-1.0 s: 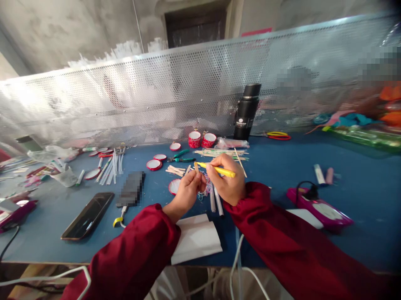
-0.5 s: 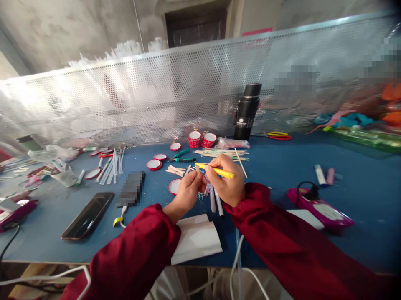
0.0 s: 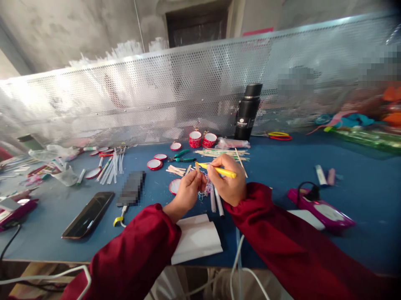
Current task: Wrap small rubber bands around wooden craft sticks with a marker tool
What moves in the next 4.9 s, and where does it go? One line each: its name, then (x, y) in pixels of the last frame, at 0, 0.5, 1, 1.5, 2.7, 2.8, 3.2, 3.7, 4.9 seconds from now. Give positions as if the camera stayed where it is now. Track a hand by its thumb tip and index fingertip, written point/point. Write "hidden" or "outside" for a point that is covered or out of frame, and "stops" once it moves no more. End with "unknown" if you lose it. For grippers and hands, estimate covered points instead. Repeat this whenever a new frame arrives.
yellow marker: (219, 170) (218, 170) (223, 161) (216, 162) (224, 158) (220, 164) (218, 169) (218, 173) (223, 169)
left hand: (204, 171)/(203, 184) (206, 171)/(205, 183) (204, 170)/(207, 178) (209, 173)/(209, 185) (207, 173)/(205, 177) stops
right hand: (210, 165)/(214, 171) (210, 164)/(214, 170) (210, 160)/(210, 158) (201, 167)/(207, 160) (222, 155)/(212, 150) (218, 157)/(207, 154) (206, 165)/(207, 166) (205, 168)/(209, 172) (211, 162)/(215, 167)

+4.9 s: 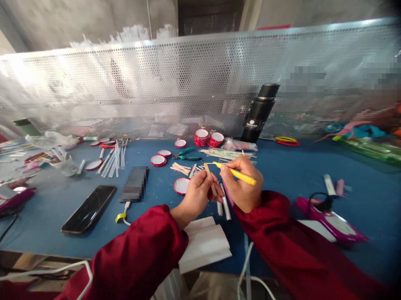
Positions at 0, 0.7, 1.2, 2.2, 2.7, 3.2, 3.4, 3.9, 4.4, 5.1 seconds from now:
right hand: (223, 165)/(228, 170) (218, 172)/(222, 177) (219, 172)/(222, 177) (220, 168)/(221, 167) (219, 168)/(223, 173) (219, 167)/(223, 173) (222, 166)/(226, 171) (217, 169)/(221, 174) stops

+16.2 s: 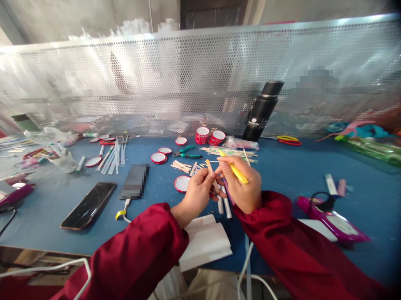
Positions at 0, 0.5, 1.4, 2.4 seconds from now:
yellow marker: (234, 168) (226, 169) (237, 164) (237, 165)
flat wooden craft stick: (213, 177) (205, 170) (213, 157) (213, 157)
left hand: (220, 170)/(218, 178) (210, 166)/(212, 171) (228, 211)/(226, 212) (243, 187)/(241, 208)
right hand: (222, 164)/(218, 160) (212, 170)/(216, 162) (220, 163)/(230, 156) (219, 163)/(228, 156)

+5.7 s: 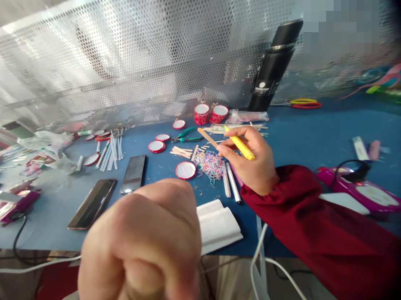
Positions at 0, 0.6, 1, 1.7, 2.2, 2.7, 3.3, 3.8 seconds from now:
yellow marker: (240, 145) (240, 145) (239, 143) (241, 143) (240, 143) (241, 142) (241, 145) (231, 150)
flat wooden craft stick: (210, 140) (210, 139) (212, 139) (212, 139) (212, 139) (213, 138) (211, 140) (198, 150)
right hand: (218, 146)/(227, 137) (219, 146)/(228, 137) (220, 144)/(229, 136) (221, 144)/(229, 135) (221, 145)/(229, 136) (222, 144)/(230, 135) (219, 146)/(228, 136) (216, 148)/(220, 142)

